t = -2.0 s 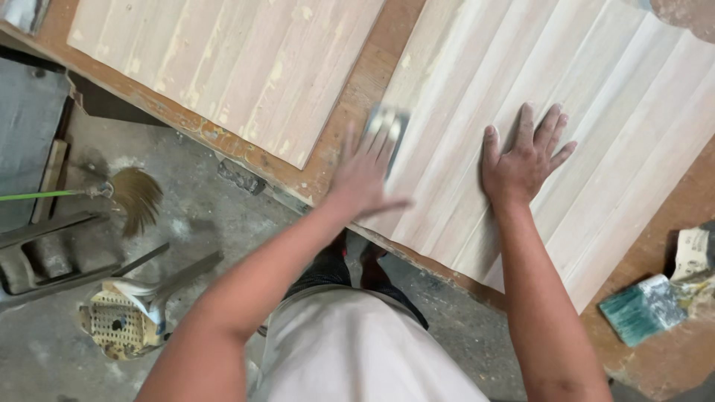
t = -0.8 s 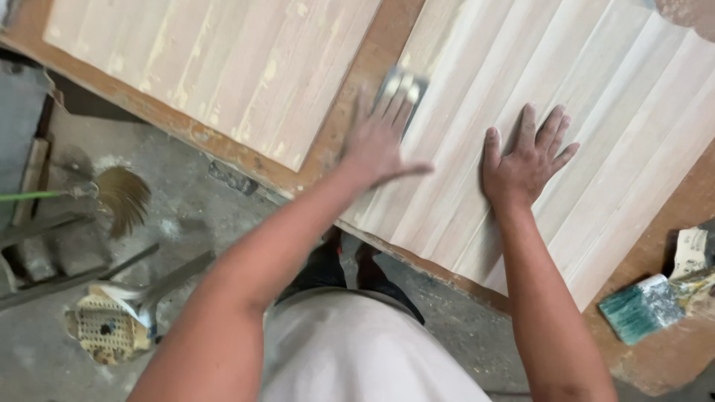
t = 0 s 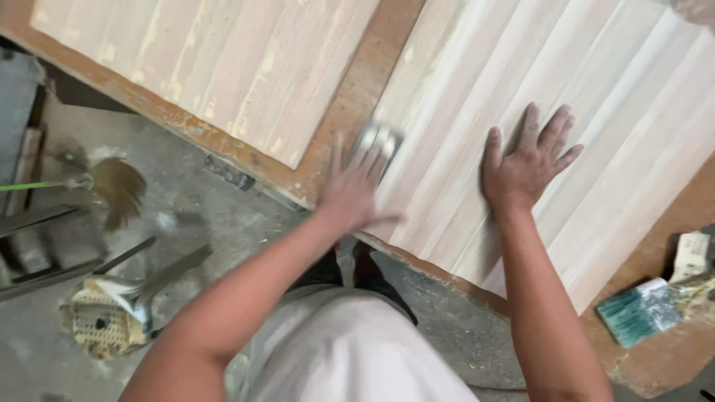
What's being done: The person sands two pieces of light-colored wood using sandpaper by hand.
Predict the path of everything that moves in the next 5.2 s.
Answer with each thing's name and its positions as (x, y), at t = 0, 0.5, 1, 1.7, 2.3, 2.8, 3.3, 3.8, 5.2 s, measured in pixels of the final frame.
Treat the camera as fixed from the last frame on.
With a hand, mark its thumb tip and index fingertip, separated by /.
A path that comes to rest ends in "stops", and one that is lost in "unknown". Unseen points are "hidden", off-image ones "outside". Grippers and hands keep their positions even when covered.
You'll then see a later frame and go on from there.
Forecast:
gray sandpaper piece: (378, 145) (401, 84) (413, 67) (380, 142) (391, 122) (359, 185) (363, 172) (348, 207) (351, 215)
left hand: (410, 219)/(388, 147) (442, 159)/(413, 89) (449, 156)/(423, 80) (415, 214)/(393, 148) (431, 200)/(403, 129) (395, 262)/(367, 194) (397, 246)/(371, 179) (338, 251)/(353, 225) (454, 19)/outside
right hand: (495, 128)/(533, 104) (492, 131)/(532, 105) (493, 131)/(533, 105) (491, 131)/(532, 103) (491, 130)/(533, 104) (489, 130)/(530, 103) (491, 128)/(532, 101) (490, 131)/(530, 106) (284, 217)/(336, 195)

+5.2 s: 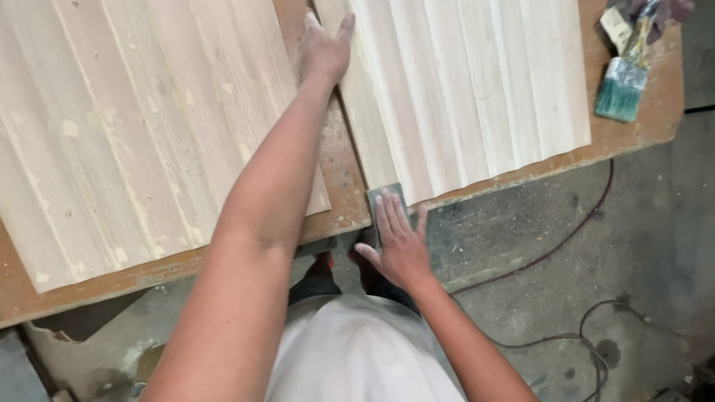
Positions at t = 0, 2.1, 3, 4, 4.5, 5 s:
gray sandpaper piece: (387, 208) (493, 150) stops
maroon sandpaper with cream backing: hidden hidden (376, 156) (373, 171) (378, 174) (381, 191)
left hand: (349, 12)/(305, 12) (506, 164)/(478, 147) (399, 167)/(383, 153) (404, 197)/(386, 173) (419, 196)/(389, 177) (423, 212)/(394, 184)

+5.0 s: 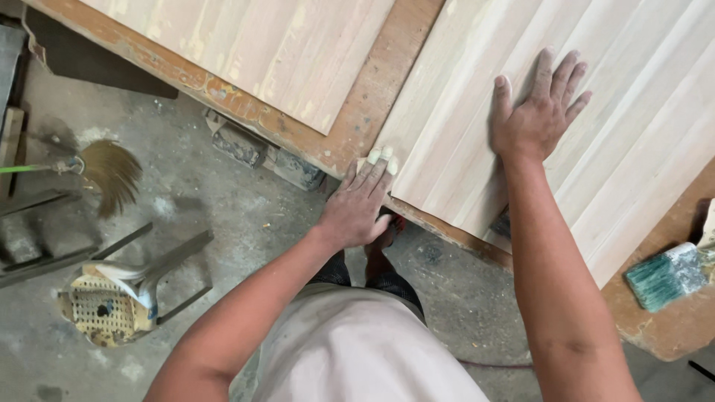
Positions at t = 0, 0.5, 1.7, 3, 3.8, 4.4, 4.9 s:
maroon sandpaper with cream backing: (379, 165) (394, 152) (428, 79) (398, 132) (425, 90) (394, 149) (418, 103)
left hand: (396, 216)/(394, 170) (389, 193)/(399, 161) (429, 120)/(443, 85) (411, 170)/(410, 140) (431, 138)/(432, 108) (402, 194)/(402, 163) (429, 145)/(431, 113)

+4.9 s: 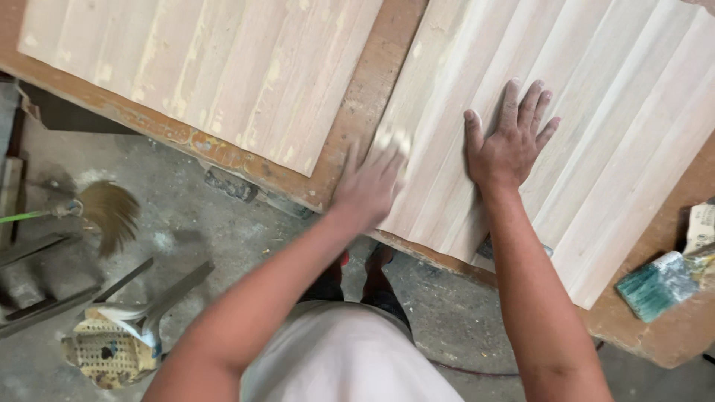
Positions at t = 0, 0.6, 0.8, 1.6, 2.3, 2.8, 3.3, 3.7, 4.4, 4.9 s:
maroon sandpaper with cream backing: (392, 142) (405, 112) (400, 121) (422, 70) (400, 120) (425, 64) (405, 106) (397, 139) outside outside
left hand: (406, 181)/(406, 150) (419, 152)/(418, 123) (415, 160)/(414, 132) (433, 119)/(430, 93) (416, 153)/(415, 127) (433, 113)/(433, 86) (416, 143)/(417, 125) (412, 169)/(405, 144) outside outside

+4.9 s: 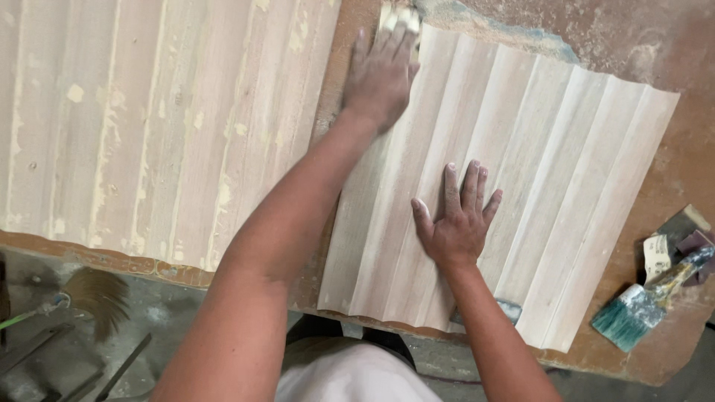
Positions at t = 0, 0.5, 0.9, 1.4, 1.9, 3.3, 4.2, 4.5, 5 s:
gray sandpaper piece: (487, 314) (487, 314) (487, 314) (487, 314) (487, 314) (499, 321) (366, 272) (358, 289) (359, 231)
maroon sandpaper with cream backing: (399, 21) (398, 22) (402, 23) (400, 26) (353, 279) (656, 352) stops
left hand: (413, 75)/(411, 50) (412, 80)/(407, 54) (419, 71)/(412, 50) (412, 72)/(408, 41) (361, 323)/(364, 310) (488, 351)/(502, 319) (359, 311)/(361, 276) (392, 357)/(354, 287) (413, 311)/(371, 239)
right hand: (414, 201)/(451, 166) (414, 200)/(451, 164) (413, 200)/(450, 166) (414, 197)/(451, 164) (414, 284)/(433, 238) (525, 357)/(522, 323) (420, 234)/(447, 204) (418, 231)/(447, 199) (417, 240)/(447, 200)

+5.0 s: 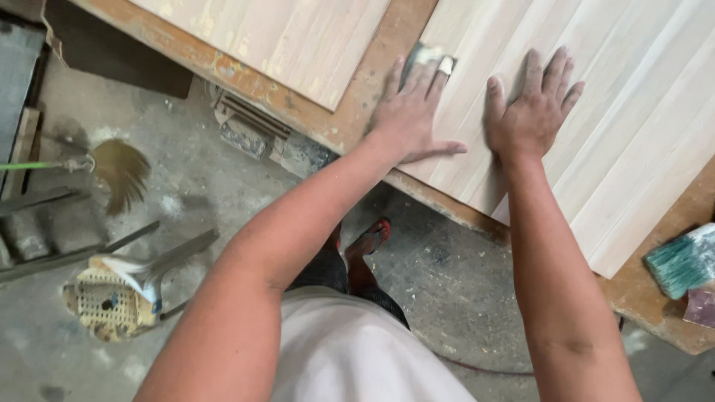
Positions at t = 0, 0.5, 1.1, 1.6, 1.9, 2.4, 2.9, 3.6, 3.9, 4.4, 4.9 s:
gray sandpaper piece: (428, 67) (371, 159) (373, 168) (370, 159) (368, 157) (376, 155) (364, 167) (372, 160) (369, 166) (378, 146) (388, 144)
left hand: (468, 153)/(441, 73) (416, 221)/(391, 150) (377, 200)/(387, 167) (377, 191)/(382, 157) (376, 189)/(380, 154) (382, 185)/(384, 154) (378, 197)/(376, 163) (383, 190)/(381, 154) (380, 192)/(381, 156) (394, 180)/(388, 143) (399, 182)/(397, 142)

